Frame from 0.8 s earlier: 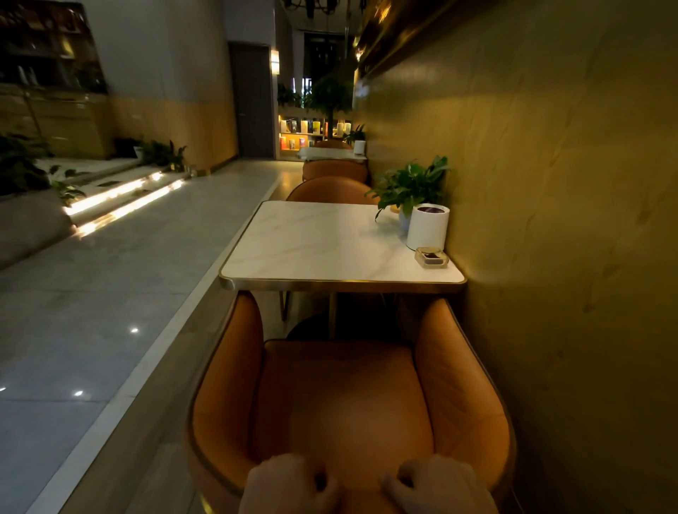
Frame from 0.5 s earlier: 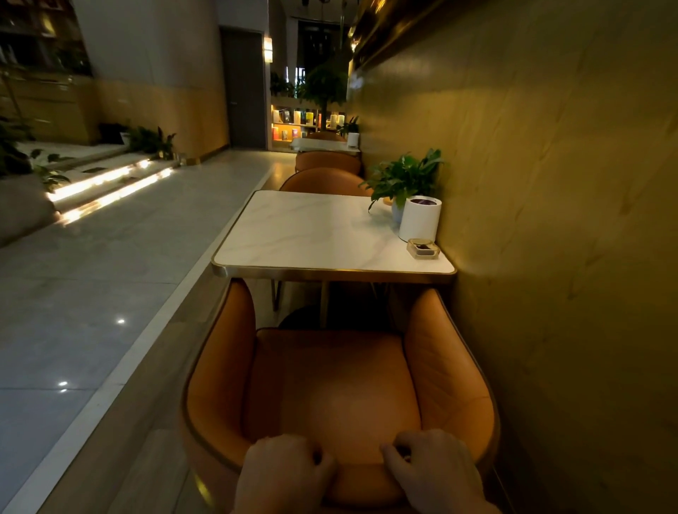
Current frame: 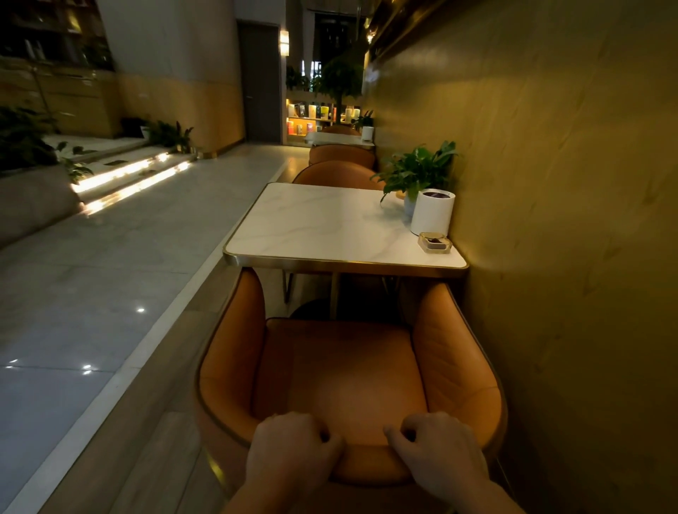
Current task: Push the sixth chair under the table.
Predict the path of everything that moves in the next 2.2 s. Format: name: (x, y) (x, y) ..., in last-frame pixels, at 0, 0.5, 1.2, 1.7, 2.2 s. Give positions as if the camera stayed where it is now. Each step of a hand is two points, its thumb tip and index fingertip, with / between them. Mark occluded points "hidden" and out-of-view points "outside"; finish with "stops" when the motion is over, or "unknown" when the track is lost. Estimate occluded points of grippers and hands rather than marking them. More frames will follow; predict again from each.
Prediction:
right hand: (379, 416)/(404, 448) (380, 415)/(399, 441) (380, 415)/(397, 435) stops

